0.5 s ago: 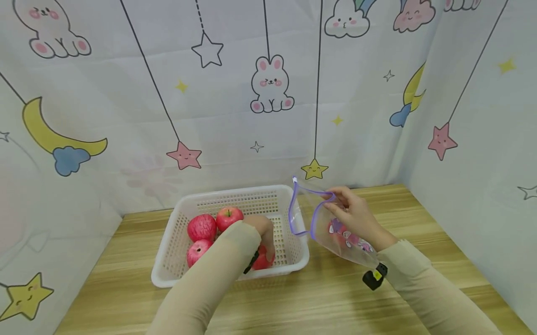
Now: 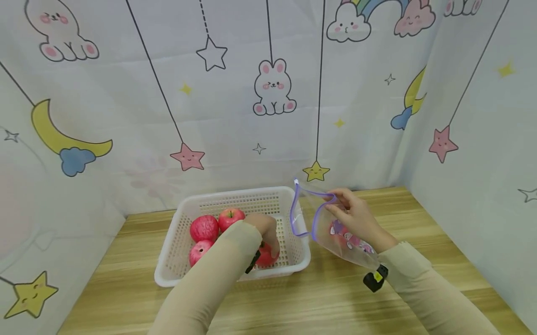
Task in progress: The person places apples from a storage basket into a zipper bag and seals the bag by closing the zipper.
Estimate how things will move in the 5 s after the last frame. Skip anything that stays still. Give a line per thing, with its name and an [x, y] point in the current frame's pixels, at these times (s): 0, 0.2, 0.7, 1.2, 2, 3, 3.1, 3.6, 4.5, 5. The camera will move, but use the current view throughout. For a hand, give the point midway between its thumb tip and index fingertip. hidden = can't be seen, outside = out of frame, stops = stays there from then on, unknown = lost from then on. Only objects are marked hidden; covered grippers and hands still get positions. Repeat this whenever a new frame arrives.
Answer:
red apple: [265, 254] [265, 253] [266, 249] [268, 247] [269, 241] [276, 229] [277, 228] [282, 224] [295, 219] [299, 218]
left hand: [265, 248] [265, 247] [265, 245] [267, 243] [273, 235] [279, 224] [279, 223] [281, 218] [294, 216] [298, 215]

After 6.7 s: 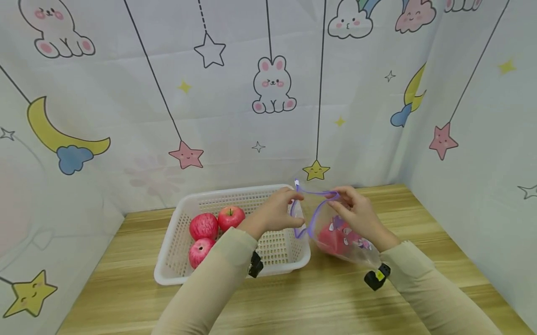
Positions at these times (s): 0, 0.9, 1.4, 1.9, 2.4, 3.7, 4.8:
left hand: [298, 209] [290, 213] [287, 214] [283, 215] [281, 216] [274, 217] [258, 205]
right hand: [324, 198] [325, 196] [325, 192] [325, 187] [325, 183] stops

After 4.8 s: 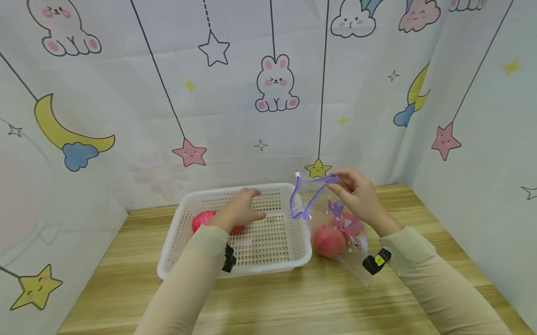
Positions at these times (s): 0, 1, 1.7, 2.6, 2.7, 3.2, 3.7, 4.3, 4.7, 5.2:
left hand: [260, 203] [244, 204] [239, 211] [235, 216] [236, 216] [236, 219] [237, 222] [239, 223] [241, 221] [244, 220]

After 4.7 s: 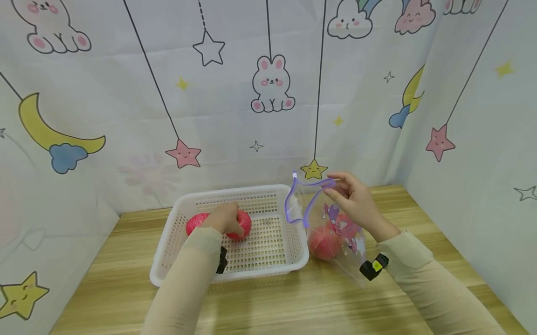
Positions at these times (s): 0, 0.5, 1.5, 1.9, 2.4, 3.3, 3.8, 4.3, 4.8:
red apple with stem: [238, 225] [241, 222] [249, 218] [253, 218] [257, 216] [263, 214] [265, 211] [272, 209] [276, 208]
left hand: [237, 224] [239, 223] [247, 217] [249, 216] [253, 214] [261, 213] [262, 209] [268, 206] [272, 205]

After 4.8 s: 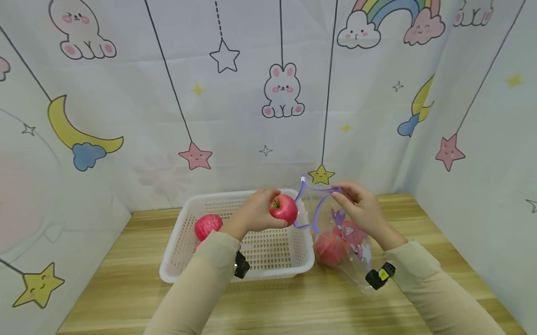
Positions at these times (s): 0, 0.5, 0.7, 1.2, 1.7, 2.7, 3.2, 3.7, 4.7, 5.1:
red apple with stem: [283, 210] [290, 211] [291, 211] [297, 213] [301, 214] [303, 212] [306, 212] [310, 214] [319, 218] [333, 223]
left hand: [279, 208] [285, 208] [288, 208] [293, 211] [299, 214] [300, 210] [303, 209] [307, 214] [313, 215] [303, 212]

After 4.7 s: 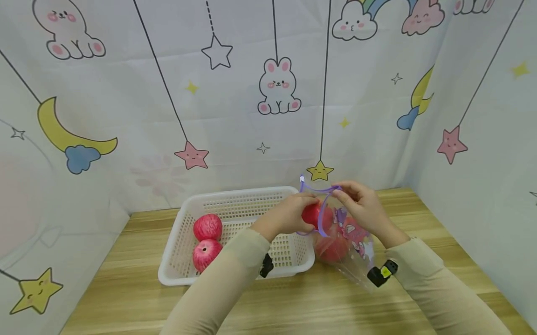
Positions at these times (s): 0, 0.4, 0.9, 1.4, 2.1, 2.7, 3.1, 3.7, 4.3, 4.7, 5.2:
red apple with stem: [318, 216] [332, 221] stops
left hand: [312, 213] [302, 210] [290, 210] [283, 211] [275, 213] [267, 213] [262, 211] [251, 209] [238, 203] [229, 200] [224, 202]

